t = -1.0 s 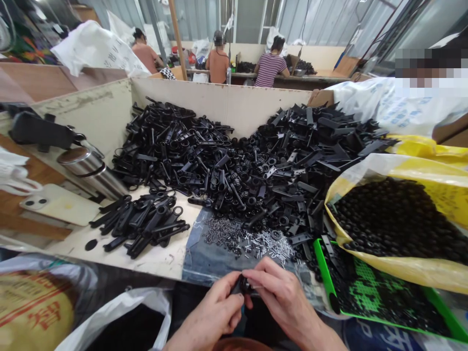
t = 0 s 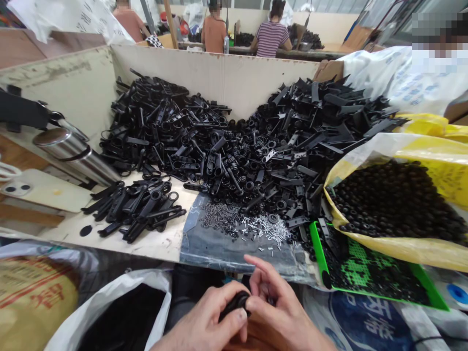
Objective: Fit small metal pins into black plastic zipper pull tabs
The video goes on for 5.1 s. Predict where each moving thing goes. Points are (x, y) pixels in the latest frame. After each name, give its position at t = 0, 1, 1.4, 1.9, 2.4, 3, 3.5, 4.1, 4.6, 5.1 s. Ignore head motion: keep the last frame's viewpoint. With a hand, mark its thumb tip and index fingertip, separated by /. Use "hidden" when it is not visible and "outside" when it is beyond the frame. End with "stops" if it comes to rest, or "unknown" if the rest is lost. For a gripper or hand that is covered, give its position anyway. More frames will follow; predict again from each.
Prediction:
black plastic ring-ended pull tab: (236, 304) (219, 268) (219, 275) (218, 275) (206, 234) (206, 231) (196, 240) (202, 247) (204, 250) (206, 249)
thin metal pin tool: hidden (244, 252) hidden hidden hidden (223, 231) (231, 232) (244, 233) (242, 244) (247, 253)
left hand: (245, 311)/(251, 314) (227, 274)/(224, 263) (226, 275)/(226, 270) (226, 278)/(229, 276) (207, 232)/(209, 231) (207, 232)/(208, 237) (208, 235)/(208, 239) (220, 237)/(220, 247) (222, 243)/(219, 251) (222, 244)/(219, 250)
right hand: (247, 296)/(244, 260) (228, 261)/(219, 251) (225, 268)/(215, 261) (223, 271)/(215, 263) (256, 236)/(252, 237) (226, 232)/(224, 235) (220, 231)/(219, 236) (225, 242)/(225, 244) (223, 248)/(223, 253) (228, 251)/(222, 251)

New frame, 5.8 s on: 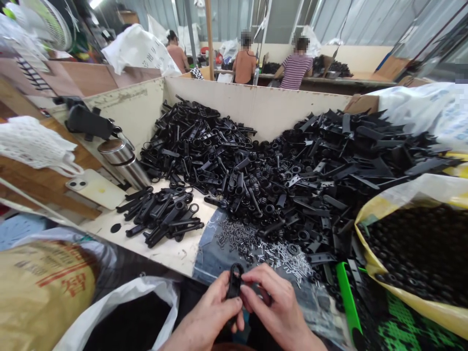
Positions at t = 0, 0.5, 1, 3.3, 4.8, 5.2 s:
black plastic ring-ended pull tab: (234, 285) (237, 283) (233, 282) (221, 270) (220, 259) (218, 264)
thin metal pin tool: hidden hidden hidden (254, 297) (250, 274) (251, 295)
flat black plastic lever plate: hidden hidden hidden hidden (232, 281) (235, 271)
left hand: (244, 301)/(244, 283) (240, 296)/(246, 280) (238, 282)/(240, 293) (232, 280)/(228, 265) (228, 256)/(225, 245) (227, 262)/(224, 248)
right hand: (247, 285)/(242, 282) (245, 281)/(245, 296) (244, 287)/(235, 289) (270, 301)/(258, 291) (242, 286)/(236, 284) (245, 295)/(238, 276)

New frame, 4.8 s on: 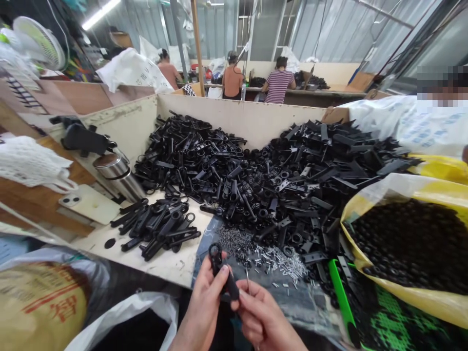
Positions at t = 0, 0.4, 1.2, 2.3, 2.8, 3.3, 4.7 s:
black plastic ring-ended pull tab: (218, 266) (217, 271) (223, 272) (185, 235) (194, 248) stops
black plastic ring-ended pull tab: (211, 210) (211, 210) (211, 210) (209, 209) (217, 265) (234, 291) (246, 299)
thin metal pin tool: (247, 278) (249, 298) hidden hidden hidden (276, 237) hidden
flat black plastic lever plate: (231, 287) (233, 276) (227, 284) hidden hidden hidden hidden
left hand: (226, 261)/(223, 252) (225, 267)/(222, 254) (230, 272)/(231, 265) (186, 239)/(191, 218) (217, 251)/(225, 279) (245, 270)/(247, 269) (254, 286)/(254, 275)
right hand: (240, 290)/(235, 290) (244, 298)/(236, 280) (240, 298)/(235, 281) (216, 209)/(216, 212) (239, 262)/(232, 257) (276, 239)/(274, 240) (279, 285)/(273, 278)

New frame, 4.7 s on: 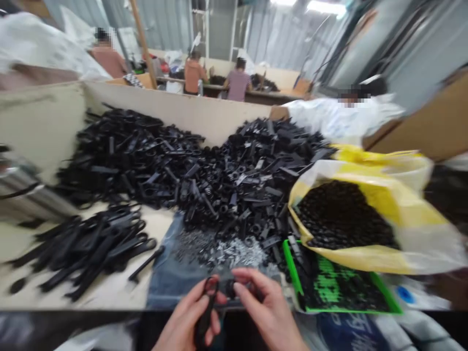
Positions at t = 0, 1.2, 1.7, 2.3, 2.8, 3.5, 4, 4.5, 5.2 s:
black plastic ring-ended pull tab: (205, 310) (195, 337) outside outside outside (173, 337) (174, 341) outside (197, 284)
round black plastic cap: (231, 290) (209, 327) (213, 347) outside outside (188, 319) (187, 322) (191, 336) (205, 276)
left hand: (208, 294)/(213, 280) (207, 343)/(212, 312) outside/(222, 338) outside outside (189, 350)/(193, 326) (190, 343)/(193, 319) outside/(198, 344) (197, 285)/(201, 291)
right hand: (234, 285)/(229, 279) (216, 328)/(207, 301) outside outside outside/(229, 328) (192, 304)/(184, 309) (188, 330)/(181, 312) (193, 346)/(185, 328) (229, 275)/(226, 281)

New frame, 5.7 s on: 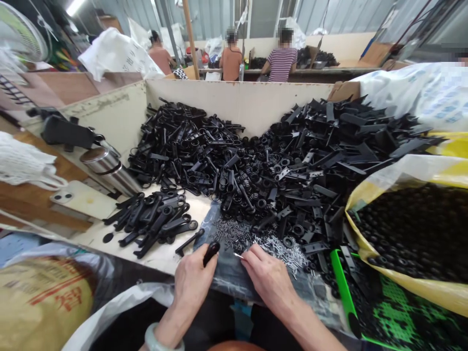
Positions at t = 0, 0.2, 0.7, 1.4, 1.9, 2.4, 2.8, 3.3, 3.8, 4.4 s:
black plastic ring-ended pull tab: (210, 254) (220, 251) (218, 251) (212, 264) (212, 281) (216, 282) (219, 282) (218, 282) (222, 282) (232, 289)
thin metal pin tool: (239, 256) (240, 258) (242, 258) (252, 257) (249, 273) (252, 276) (254, 279) (251, 279) hidden hidden
round black plastic cap: (214, 248) (224, 245) (223, 245) (215, 255) (215, 272) (219, 273) (221, 274) (220, 274) (224, 273) (235, 274)
left hand: (212, 252)/(215, 255) (221, 250)/(221, 252) (221, 247)/(221, 257) (231, 258)/(230, 266) (231, 275)/(230, 287) unknown
right hand: (245, 255)/(243, 263) (245, 256)/(244, 265) (246, 257)/(245, 264) (234, 259)/(234, 263) (234, 278)/(233, 286) unknown

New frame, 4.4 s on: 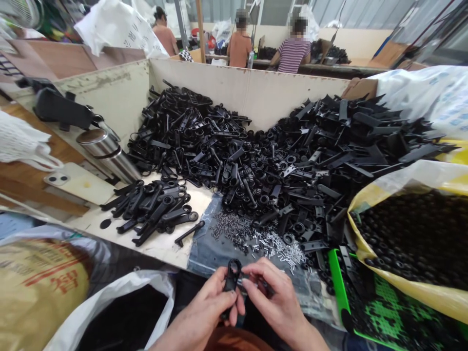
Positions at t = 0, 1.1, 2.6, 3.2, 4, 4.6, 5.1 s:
black plastic ring-ended pull tab: (231, 281) (231, 267) (227, 274) (228, 277) (229, 275) (209, 243) (225, 251)
thin metal pin tool: hidden hidden hidden (233, 274) (274, 240) (303, 216) hidden
round black plastic cap: (234, 267) (234, 254) (231, 262) (231, 265) (232, 266) (213, 234) (226, 264)
flat black plastic lever plate: hidden hidden hidden hidden hidden (294, 231) (279, 240)
left hand: (237, 292)/(235, 270) (233, 280)/(236, 272) (231, 265)/(231, 264) (235, 270)/(236, 280) (238, 273)/(235, 280) (220, 241)/(217, 242) (226, 248)/(232, 235)
right hand: (245, 279)/(241, 275) (238, 268)/(233, 271) (245, 274)/(235, 263) (248, 282)/(233, 278) (246, 293)/(235, 282) (293, 227)/(293, 228) (284, 224)/(279, 229)

